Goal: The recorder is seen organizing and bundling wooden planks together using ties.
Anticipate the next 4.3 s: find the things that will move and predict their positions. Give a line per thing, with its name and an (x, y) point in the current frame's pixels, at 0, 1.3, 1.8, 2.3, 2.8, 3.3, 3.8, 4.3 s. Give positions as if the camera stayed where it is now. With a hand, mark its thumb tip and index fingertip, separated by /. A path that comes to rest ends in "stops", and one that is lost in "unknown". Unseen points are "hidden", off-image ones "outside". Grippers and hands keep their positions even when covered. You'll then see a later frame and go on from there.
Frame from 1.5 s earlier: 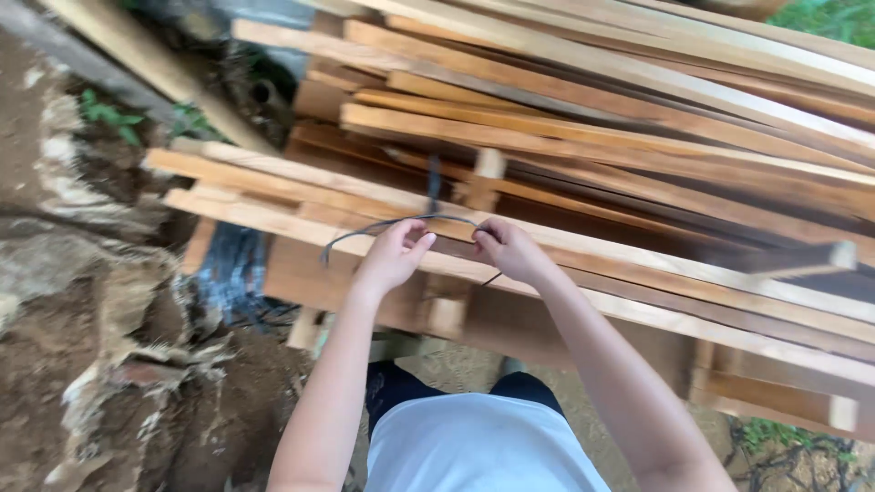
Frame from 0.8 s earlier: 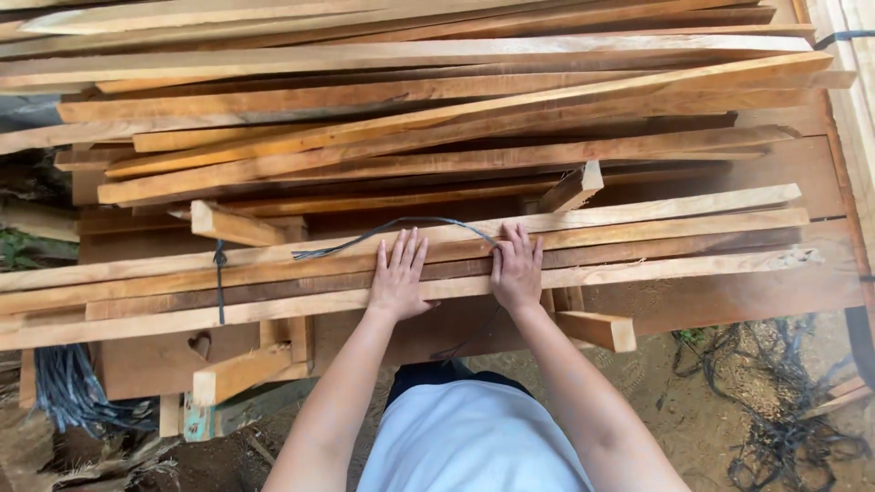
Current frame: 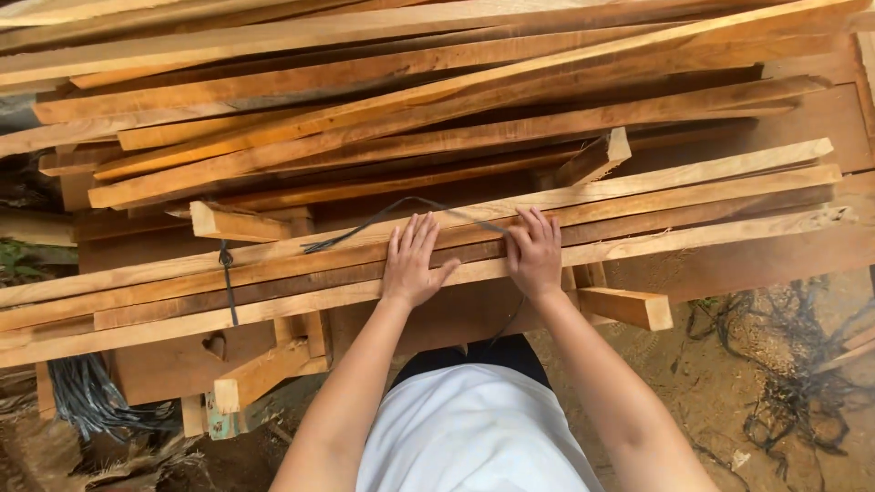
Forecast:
black plastic tie strip: (458, 215) (484, 303) (474, 323) (487, 332) (491, 277) (478, 237) (473, 237) (466, 205)
left hand: (462, 265)/(439, 226) (444, 209)/(446, 207) (465, 216)/(444, 227) (439, 207)/(426, 212) (461, 196)/(455, 199) (462, 195)/(461, 210) stops
right hand: (507, 235)/(509, 232) (482, 280)/(478, 285) (486, 276)/(481, 283) (470, 292)/(469, 308) (474, 281)/(477, 307) (472, 180)/(479, 209) (513, 154)/(490, 163) (465, 229)/(467, 218)

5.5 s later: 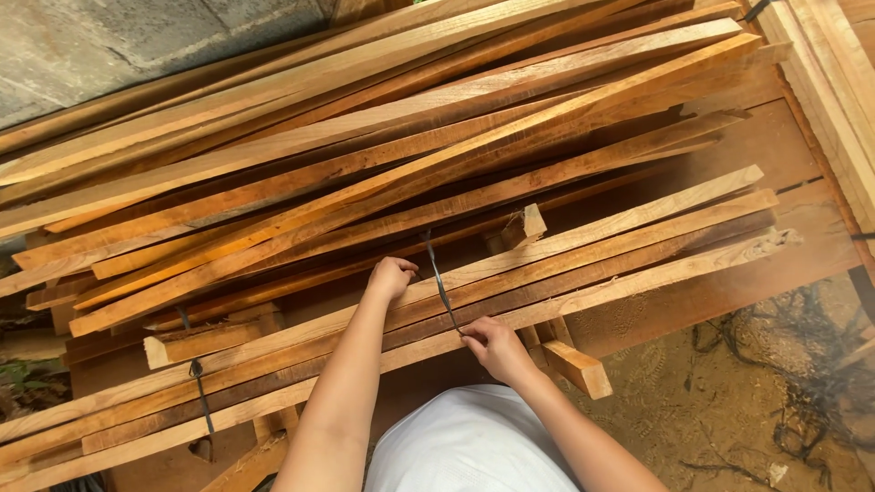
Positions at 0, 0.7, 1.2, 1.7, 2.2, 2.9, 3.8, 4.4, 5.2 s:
black plastic tie strip: (443, 291) (447, 256) (443, 265) (446, 265) (445, 266) (443, 259) (440, 272) stops
left hand: (410, 274)/(417, 270) (450, 260)/(454, 253) (431, 243)/(425, 253) (447, 267)/(449, 266) (446, 270)/(448, 269) (445, 255)/(449, 260) (439, 255)/(437, 261) (440, 244)/(448, 246) (429, 241)/(434, 243)
right hand: (467, 339)/(463, 333) (453, 265)/(448, 261) (444, 259)/(450, 275) (454, 258)/(452, 267) (458, 277)/(451, 268) (448, 259)/(441, 258) (444, 288)/(442, 289) (443, 279)/(441, 279) (445, 280)/(442, 282)

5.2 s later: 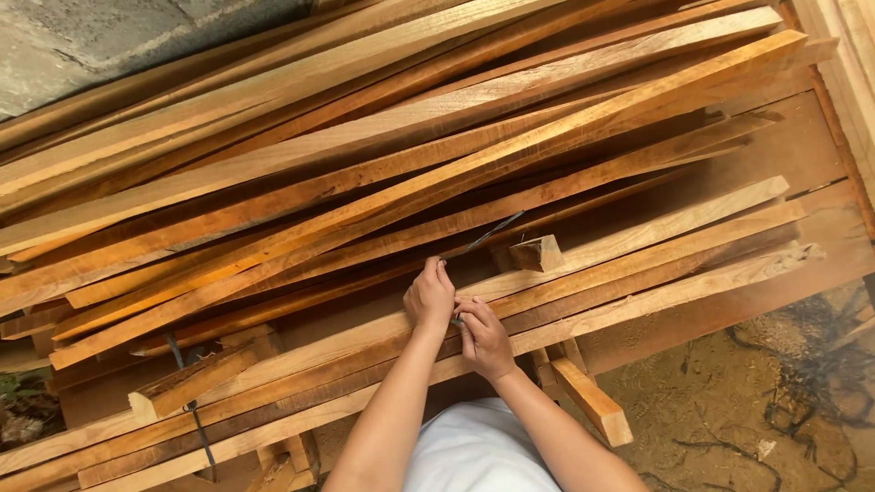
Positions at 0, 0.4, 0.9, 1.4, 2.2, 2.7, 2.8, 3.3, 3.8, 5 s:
black plastic tie strip: (454, 307) (454, 309) (463, 295) (466, 307) (468, 310) (473, 313) (473, 312) (470, 308) (462, 300) (460, 297)
left hand: (438, 266)/(443, 266) (441, 261)/(443, 258) (431, 270)/(436, 267) (438, 285)/(456, 273) (453, 292)/(453, 286) (454, 291)/(455, 286) (454, 291)/(455, 287) (455, 291)/(456, 287) (450, 276)/(448, 277) (449, 269)/(449, 271)
right hand: (458, 318)/(454, 320) (455, 312)/(453, 315) (452, 287)/(461, 282) (452, 287)/(454, 299) (454, 297)/(462, 288) (462, 295)/(463, 294) (461, 296)/(462, 299) (462, 300)/(464, 295) (470, 325)/(477, 335) (466, 308)/(459, 313)

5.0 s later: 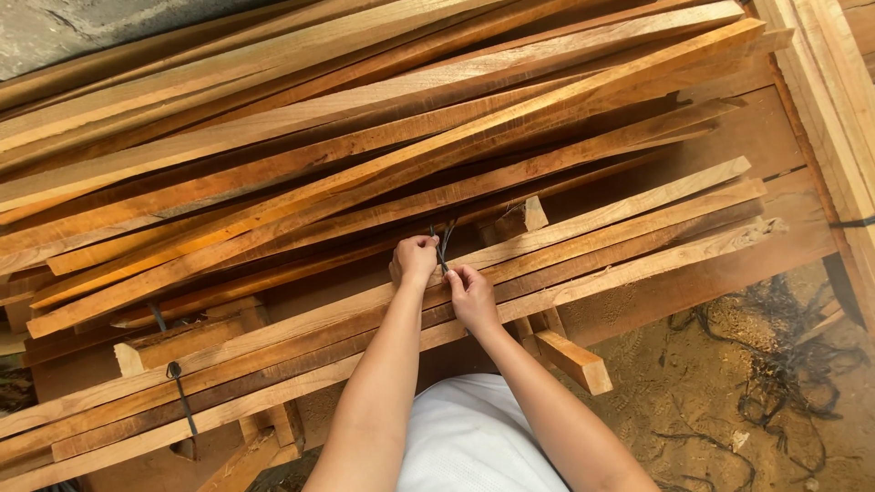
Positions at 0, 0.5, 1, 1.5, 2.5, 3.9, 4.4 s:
bundle of wooden planks: (366, 328) (366, 328) (366, 328) (366, 328) (360, 334) (354, 360) (367, 348)
black plastic tie strip: (444, 268) (444, 270) (449, 275) (447, 277) (493, 300) stops
left hand: (434, 240)/(433, 243) (434, 240)/(433, 242) (433, 247)/(433, 246) (438, 267)/(440, 265) (367, 320)/(344, 314) (281, 404)/(330, 368) (303, 389)/(355, 356)
right hand: (451, 274)/(444, 279) (448, 286)/(445, 290) (446, 248)/(446, 248) (443, 233)/(445, 233) (389, 318)/(416, 290) (409, 364)/(416, 308) (429, 360)/(423, 307)

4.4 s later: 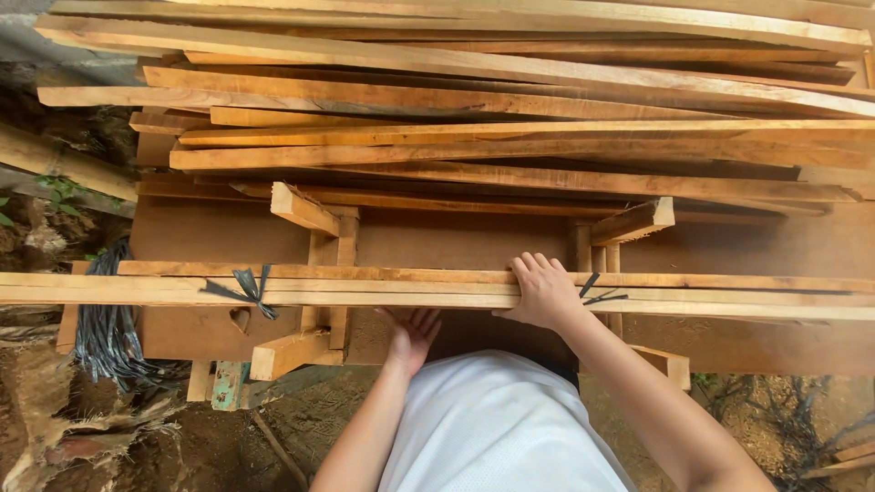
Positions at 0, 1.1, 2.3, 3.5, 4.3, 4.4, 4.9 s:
bundle of wooden planks: (444, 290) (464, 295) (445, 289) (387, 276) (382, 279) (384, 275) (387, 271)
left hand: (372, 306)/(417, 302) (465, 316)/(454, 268) (465, 310)/(450, 266) (303, 382)/(319, 400) (197, 305)/(230, 282) (200, 304)/(233, 282) (211, 288)/(243, 276)
right hand: (502, 317)/(512, 269) (509, 318)/(521, 278) (510, 312)/(517, 269) (344, 279)/(353, 261) (201, 264)/(248, 278) (221, 259)/(242, 265) (236, 254)/(266, 264)

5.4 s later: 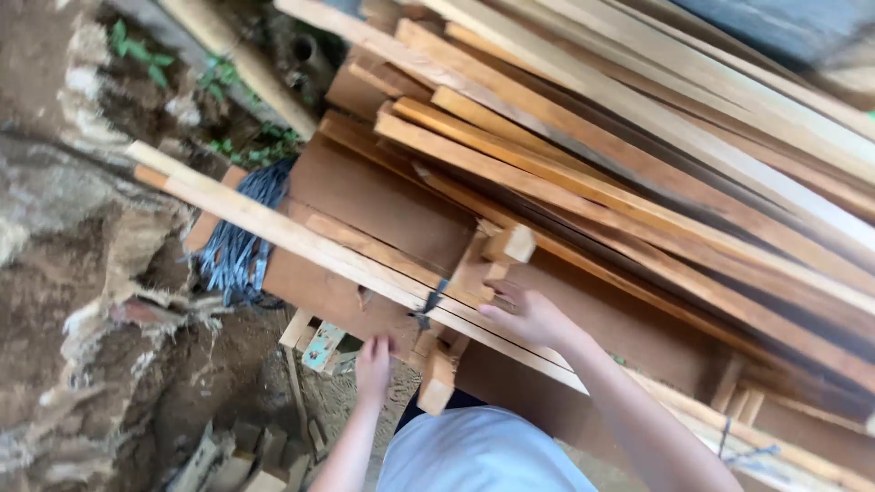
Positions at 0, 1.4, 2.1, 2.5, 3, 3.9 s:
bundle of wooden planks: (554, 358) (613, 380) (592, 377) (568, 376) (574, 382) (564, 349)
left hand: (389, 338)/(391, 340) (794, 439)/(727, 406) (562, 390)/(539, 384) (598, 370)/(581, 375) (590, 368)/(585, 369) (564, 353)/(543, 358)
right hand: (484, 313)/(485, 284) (807, 477)/(750, 428) (657, 344)/(652, 368) (602, 352)/(594, 362) (605, 358)/(591, 369) (616, 354)/(626, 353)

